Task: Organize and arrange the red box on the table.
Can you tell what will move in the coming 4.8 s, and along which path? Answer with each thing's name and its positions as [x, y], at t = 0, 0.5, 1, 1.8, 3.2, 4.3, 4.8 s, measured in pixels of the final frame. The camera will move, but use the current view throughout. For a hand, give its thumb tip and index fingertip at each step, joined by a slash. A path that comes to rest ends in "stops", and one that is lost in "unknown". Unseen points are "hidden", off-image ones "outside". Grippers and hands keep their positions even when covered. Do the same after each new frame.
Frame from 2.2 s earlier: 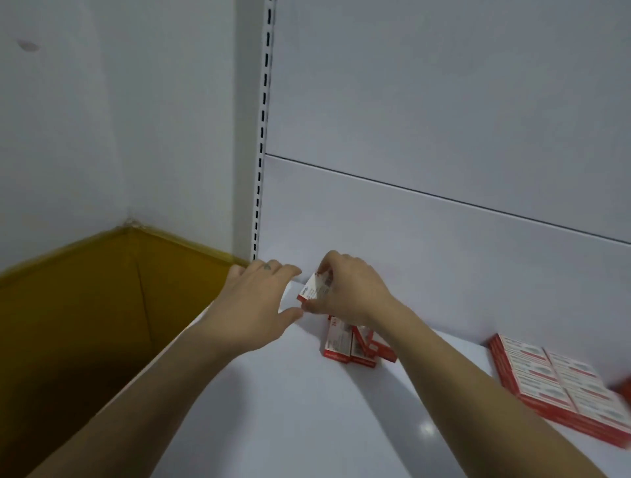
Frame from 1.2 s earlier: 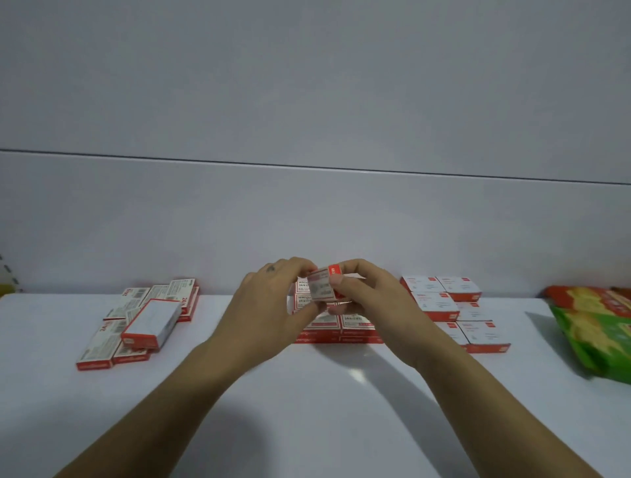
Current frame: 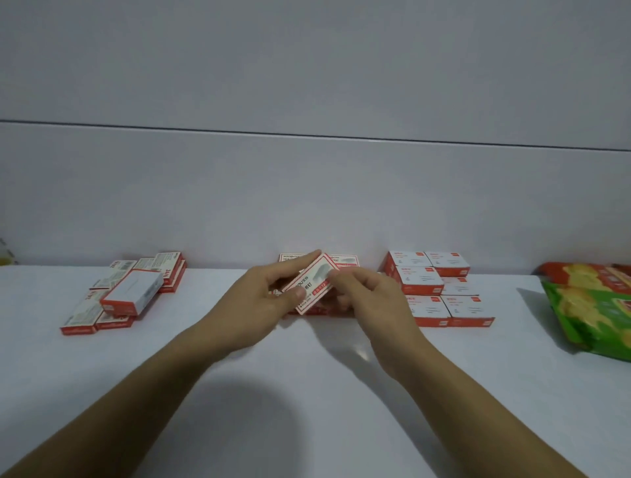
small red and white staple box: [312, 283] [292, 308] [299, 327] [296, 322] stops
white box with red sides: [132, 292] [132, 292] [132, 292] [132, 292] [131, 288] [240, 251] [323, 266]
left hand: [307, 288]/[325, 248] [298, 327]/[301, 280] [302, 328]/[306, 305] [256, 295]/[256, 261] [55, 312]/[59, 270] [222, 260]/[230, 239] [305, 252]/[312, 236]
right hand: [328, 278]/[314, 276] [314, 296]/[319, 307] [328, 292]/[322, 301] [280, 288]/[279, 247] [74, 316]/[84, 257] [220, 258]/[235, 216] [337, 267]/[319, 257]

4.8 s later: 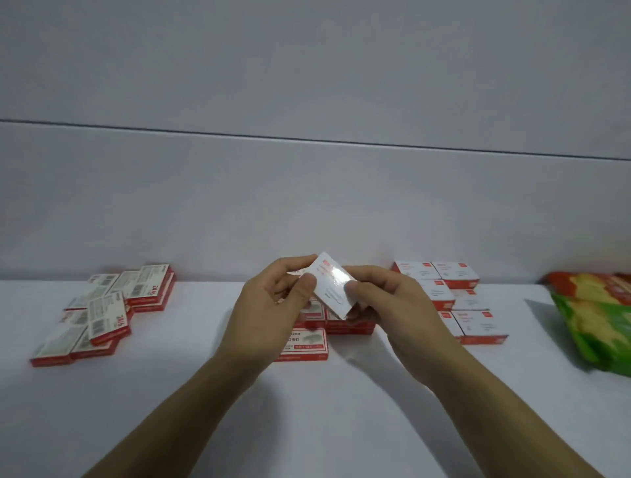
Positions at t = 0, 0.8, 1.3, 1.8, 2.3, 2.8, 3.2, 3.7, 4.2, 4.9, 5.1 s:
white box with red sides: [330, 285] [382, 281] [482, 283] [472, 296] hidden hidden hidden hidden hidden [473, 297] [473, 297]
small red and white staple box: [107, 316] [107, 316] [107, 316] [107, 316] [107, 316] [107, 316] [107, 316] [110, 316] [146, 310] [309, 293] [307, 301]
left hand: [315, 275]/[322, 257] [383, 305]/[357, 270] [445, 301]/[441, 287] [449, 303]/[444, 291] [366, 264]/[359, 229] [132, 299]/[120, 265] [109, 314]/[94, 267] [68, 336]/[63, 282] [125, 330]/[114, 278] [295, 319]/[289, 245] [309, 327]/[295, 251]
right hand: [348, 289]/[329, 278] [389, 301]/[383, 248] [489, 288]/[487, 267] [479, 299]/[472, 283] [373, 261]/[386, 207] [163, 284]/[166, 230] [124, 307]/[132, 267] [64, 341]/[104, 321] [154, 328]/[138, 305] [331, 312]/[315, 285] [329, 316]/[315, 291]

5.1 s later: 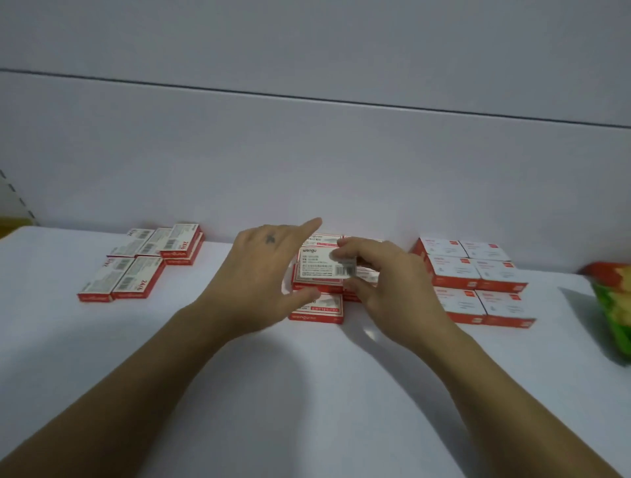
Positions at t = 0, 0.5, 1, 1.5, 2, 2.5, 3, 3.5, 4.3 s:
small red and white staple box: [326, 266] [315, 265] [314, 269] [317, 267] [331, 261] [356, 277] [365, 313] stops
left hand: [326, 288]/[317, 213] [309, 286]/[302, 253] [317, 292]/[310, 248] [307, 270]/[303, 226] [321, 280]/[324, 240] [323, 288]/[321, 243] [317, 313]/[332, 301] [322, 310]/[331, 289] [112, 276]/[107, 232]
right hand: [347, 280]/[334, 254] [333, 277]/[335, 244] [322, 266]/[304, 256] [336, 267]/[339, 271] [339, 259]/[347, 257] [360, 293]/[357, 253] [373, 319]/[367, 305] [353, 305]/[359, 295] [148, 258]/[170, 229]

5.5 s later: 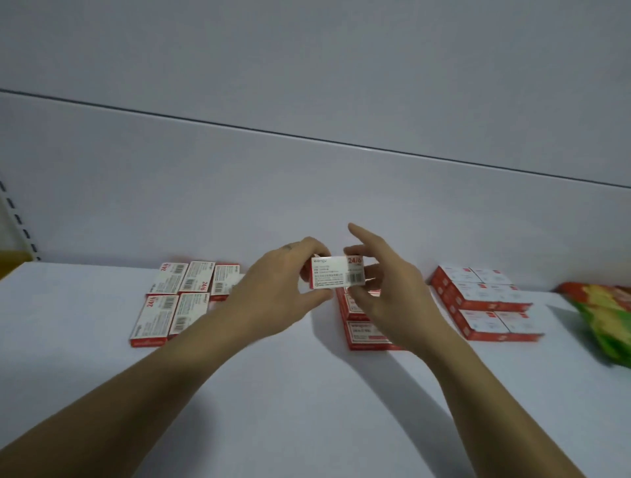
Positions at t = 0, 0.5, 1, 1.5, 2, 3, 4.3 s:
small red and white staple box: [337, 272] [335, 290] [334, 293] [342, 294] [337, 283] [375, 330] hidden
left hand: [337, 290]/[332, 256] [336, 312]/[333, 278] [341, 313]/[332, 276] [326, 281]/[324, 273] [328, 298]/[324, 259] [369, 340]/[366, 320] [216, 284]/[206, 259]
right hand: [349, 285]/[348, 225] [319, 312]/[345, 264] [353, 286]/[329, 285] [338, 312]/[352, 298] [353, 291]/[351, 262] [382, 339]/[376, 322] [216, 308]/[214, 281]

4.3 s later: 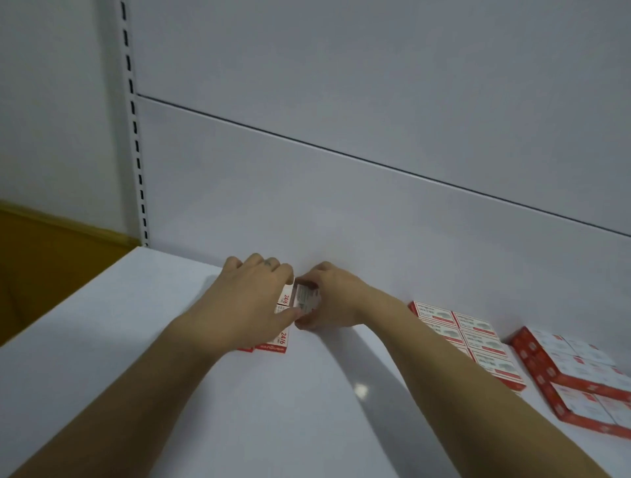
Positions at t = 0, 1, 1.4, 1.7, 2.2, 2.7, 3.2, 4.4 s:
small red and white staple box: [307, 299] [553, 316] [550, 369] [553, 368] [562, 360] [544, 371] [537, 371] [514, 395]
left hand: [306, 301]/[297, 274] [576, 357]/[568, 303] [516, 362]/[564, 358] [535, 378]/[566, 354] [561, 366]/[541, 358] [543, 351]/[550, 345] [544, 390]/[524, 342] [484, 399]/[475, 385]
right hand: [295, 324]/[293, 296] [534, 342]/[552, 288] [568, 350]/[549, 348] [562, 372]/[547, 349] [563, 371]/[565, 358] [566, 372]/[568, 343] [542, 388]/[543, 345] [527, 398]/[503, 382]

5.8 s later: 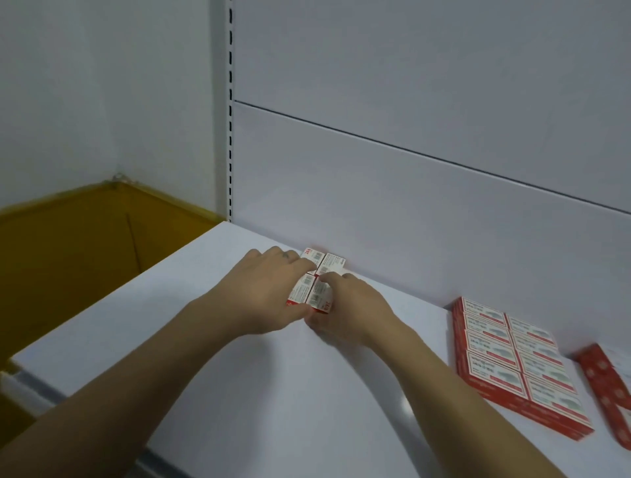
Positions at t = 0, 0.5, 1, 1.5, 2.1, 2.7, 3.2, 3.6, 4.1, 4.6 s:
small red and white staple box: [321, 295] [367, 282] [397, 272] [380, 299] [393, 297] [409, 290] [510, 387] [500, 418] stops
left hand: [320, 298]/[322, 258] [350, 303]/[369, 241] [378, 283]/[394, 263] [380, 285]/[399, 288] [378, 309]/[388, 278] [392, 303]/[397, 269] [480, 391]/[482, 325] [476, 423]/[463, 358] [472, 427]/[463, 362] [475, 431]/[462, 363]
right hand: [307, 312]/[319, 281] [356, 311]/[377, 240] [388, 291]/[413, 242] [392, 297]/[393, 277] [407, 300]/[412, 280] [418, 308]/[421, 272] [524, 414]/[522, 383] [520, 437]/[508, 413] [520, 424]/[508, 411] [515, 431]/[501, 414]

